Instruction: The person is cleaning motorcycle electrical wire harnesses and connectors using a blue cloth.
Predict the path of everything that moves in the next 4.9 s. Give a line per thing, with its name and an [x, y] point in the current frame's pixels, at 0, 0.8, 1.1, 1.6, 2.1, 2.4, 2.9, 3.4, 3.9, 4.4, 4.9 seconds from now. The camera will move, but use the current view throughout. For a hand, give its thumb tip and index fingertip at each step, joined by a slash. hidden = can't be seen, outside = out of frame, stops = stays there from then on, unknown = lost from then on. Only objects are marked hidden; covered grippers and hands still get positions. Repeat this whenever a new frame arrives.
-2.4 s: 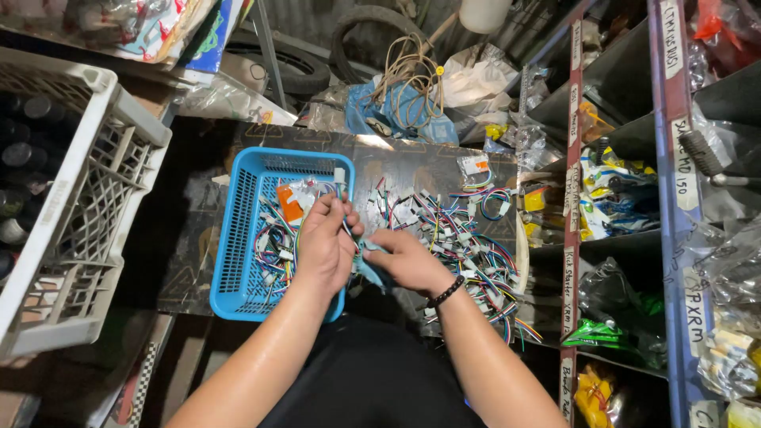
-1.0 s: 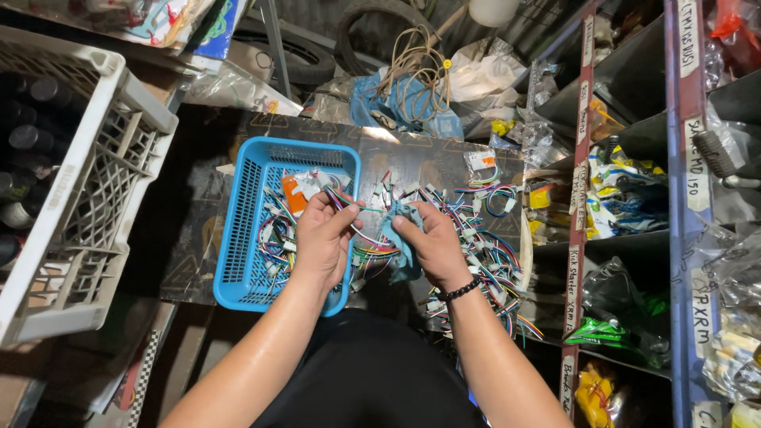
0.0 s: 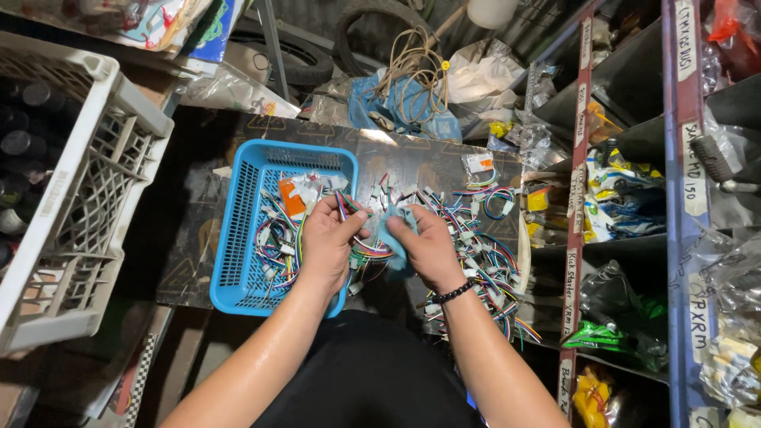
light blue cloth: [392, 232] [404, 224] [381, 240] [389, 244] [382, 254] [397, 260] [398, 259] [410, 272] [392, 255] [405, 254] [399, 251]
multicolored wire harness with white connectors: [359, 238] [366, 226] [362, 228] [362, 233] [364, 247] [383, 240] [376, 245] [360, 247] [372, 246] [384, 243] [384, 244]
left hand: [364, 213]/[349, 199] [354, 200]/[367, 207] [350, 202]/[363, 209] [358, 202]/[369, 220] [363, 213]/[374, 225] [376, 216]/[387, 229] [361, 213]/[369, 237] [302, 201]/[324, 204] [358, 222]/[353, 223] [390, 247]/[391, 249] [391, 247]/[392, 255]
right hand: [391, 220]/[392, 222] [388, 221]/[395, 220] [371, 239]/[380, 249] [383, 237]/[386, 249] [363, 257]/[375, 268] [406, 219]/[406, 231] [393, 232]/[393, 239] [423, 220]/[405, 243] [394, 227]/[389, 221] [396, 226]/[398, 226] [396, 218]/[391, 229]

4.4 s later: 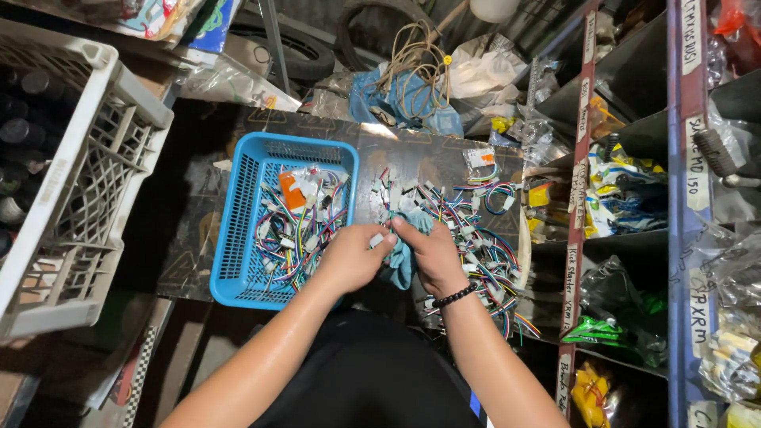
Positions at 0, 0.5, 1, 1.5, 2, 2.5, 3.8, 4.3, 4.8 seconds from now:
light blue cloth: [404, 250] [398, 246] [405, 214] [425, 219] [426, 227] [432, 223] [413, 225] stops
multicolored wire harness with white connectors: [383, 238] [383, 239] [391, 241] [395, 237] [401, 240] [395, 233] [391, 236] [383, 237] [383, 236]
left hand: [389, 242]/[390, 244] [390, 242]/[391, 250] [401, 245]/[401, 250] [397, 246]/[401, 246] [402, 248]/[404, 246] [400, 241]/[405, 242] [394, 228]/[405, 238] [379, 217]/[398, 230] [378, 218]/[392, 227]
right hand: [395, 221]/[397, 221] [395, 213]/[390, 224] [416, 199]/[414, 213] [464, 193]/[437, 195] [439, 194]/[429, 201] [459, 203]/[438, 197] [424, 193]/[413, 198] [433, 199]/[419, 198] [439, 186]/[419, 195]

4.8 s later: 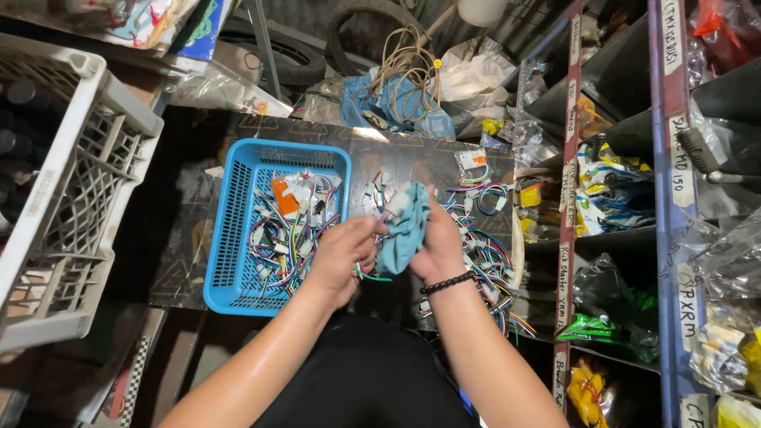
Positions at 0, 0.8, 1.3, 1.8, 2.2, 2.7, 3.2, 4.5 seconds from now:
light blue cloth: [404, 229] [393, 242] [356, 268] [329, 258] [360, 266] [397, 272] [391, 262] [424, 203]
multicolored wire harness with white connectors: [375, 238] [361, 255] [308, 245] [263, 239] hidden hidden hidden hidden
multicolored wire harness with white connectors: hidden hidden hidden hidden hidden [389, 240] [389, 232] [407, 220]
left hand: [368, 220]/[383, 228] [366, 243]/[363, 245] [343, 258]/[324, 237] [314, 249]/[288, 213] [357, 251]/[345, 228] [391, 257]/[385, 243] [394, 244]/[392, 235] [408, 225]/[417, 224]
right hand: [429, 187]/[409, 196] [397, 205]/[393, 211] [347, 237]/[349, 240] [322, 230]/[321, 236] [349, 245]/[352, 241] [403, 250]/[397, 239] [397, 238]/[391, 229] [456, 186]/[430, 181]

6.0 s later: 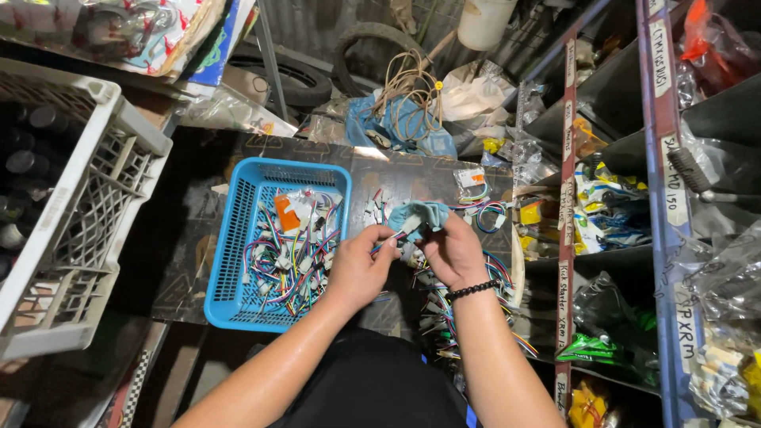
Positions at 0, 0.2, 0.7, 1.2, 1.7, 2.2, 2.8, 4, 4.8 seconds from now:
light blue cloth: [419, 219] [413, 218] [413, 230] [404, 223] [411, 224] [410, 218] [425, 223] [368, 225] [406, 234]
multicolored wire harness with white connectors: [392, 239] [388, 236] [386, 236] [389, 232] [378, 235] [354, 232] [378, 244] [394, 240] [382, 242]
left hand: [391, 243]/[398, 239] [391, 243]/[394, 237] [391, 239]/[395, 236] [393, 234]/[398, 230] [398, 237]/[388, 230] [372, 225]/[371, 236] [393, 246]/[388, 246] [387, 242]/[390, 242] [387, 248]/[386, 245]
right hand: [432, 206]/[425, 206] [426, 216]/[420, 214] [423, 209]/[415, 213] [425, 213]/[408, 221] [433, 207]/[411, 206] [457, 211]/[444, 215] [425, 227]/[427, 231] [420, 230]/[398, 217] [452, 235]/[422, 212]

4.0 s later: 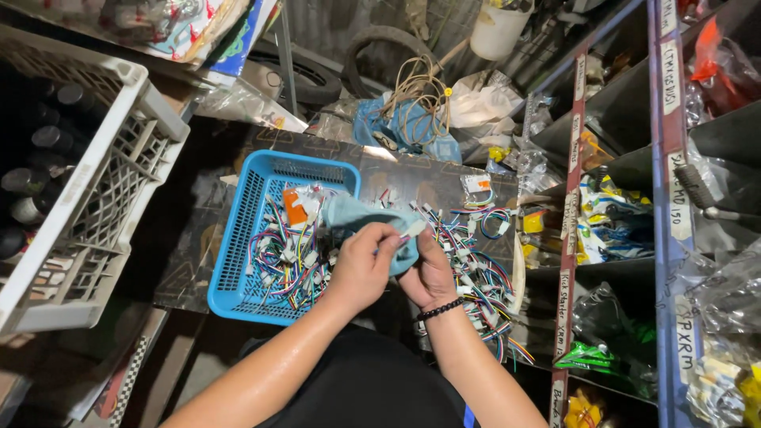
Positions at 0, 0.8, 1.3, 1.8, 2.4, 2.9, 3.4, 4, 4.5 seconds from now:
light blue cloth: [375, 224] [412, 234] [419, 237] [417, 232] [416, 235] [422, 242] stops
right hand: [426, 231]/[404, 218] [458, 238]/[429, 213] [453, 259]/[431, 240] [457, 263]/[436, 244] [457, 269]/[437, 252] [455, 266]/[437, 250] [456, 275]/[438, 259] stops

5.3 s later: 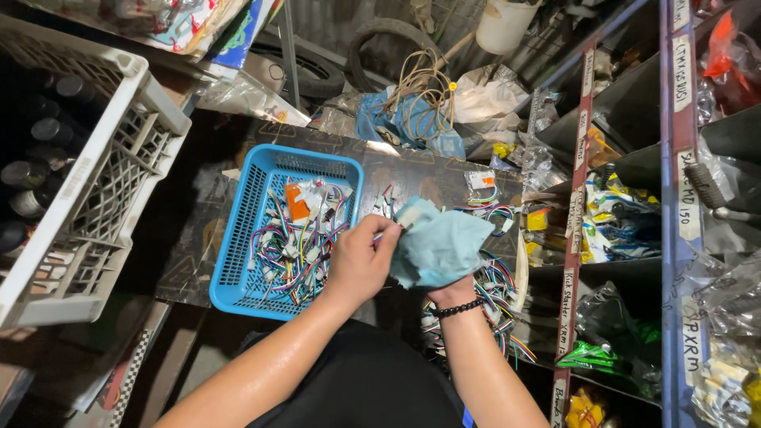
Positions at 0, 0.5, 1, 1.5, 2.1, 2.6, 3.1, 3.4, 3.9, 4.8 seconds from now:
light blue cloth: [438, 244] [422, 242] [427, 252] [428, 247] [430, 245] [427, 242] [430, 236] [428, 242] [430, 245] [420, 263]
multicolored wire harness with white connectors: [388, 233] [396, 232] [397, 234] [402, 238] [401, 239] [399, 240] [398, 234] [389, 236] [395, 236] [360, 248]
left hand: [395, 231]/[395, 234] [402, 238]/[402, 243] [393, 236]/[396, 244] [404, 242]/[400, 247] [401, 244]/[403, 245] [405, 244]/[408, 241] [400, 237]/[405, 234] [391, 227]/[397, 235] [399, 240]/[404, 247] [327, 191]/[337, 193]
right hand: [452, 278]/[438, 266] [450, 281]/[436, 270] [449, 283]/[436, 273] [447, 282]/[434, 274] [448, 284]/[436, 276] [449, 283]/[439, 277] [448, 281]/[439, 277] [449, 283]/[440, 279] [441, 246]/[431, 245] [424, 238]/[416, 244]

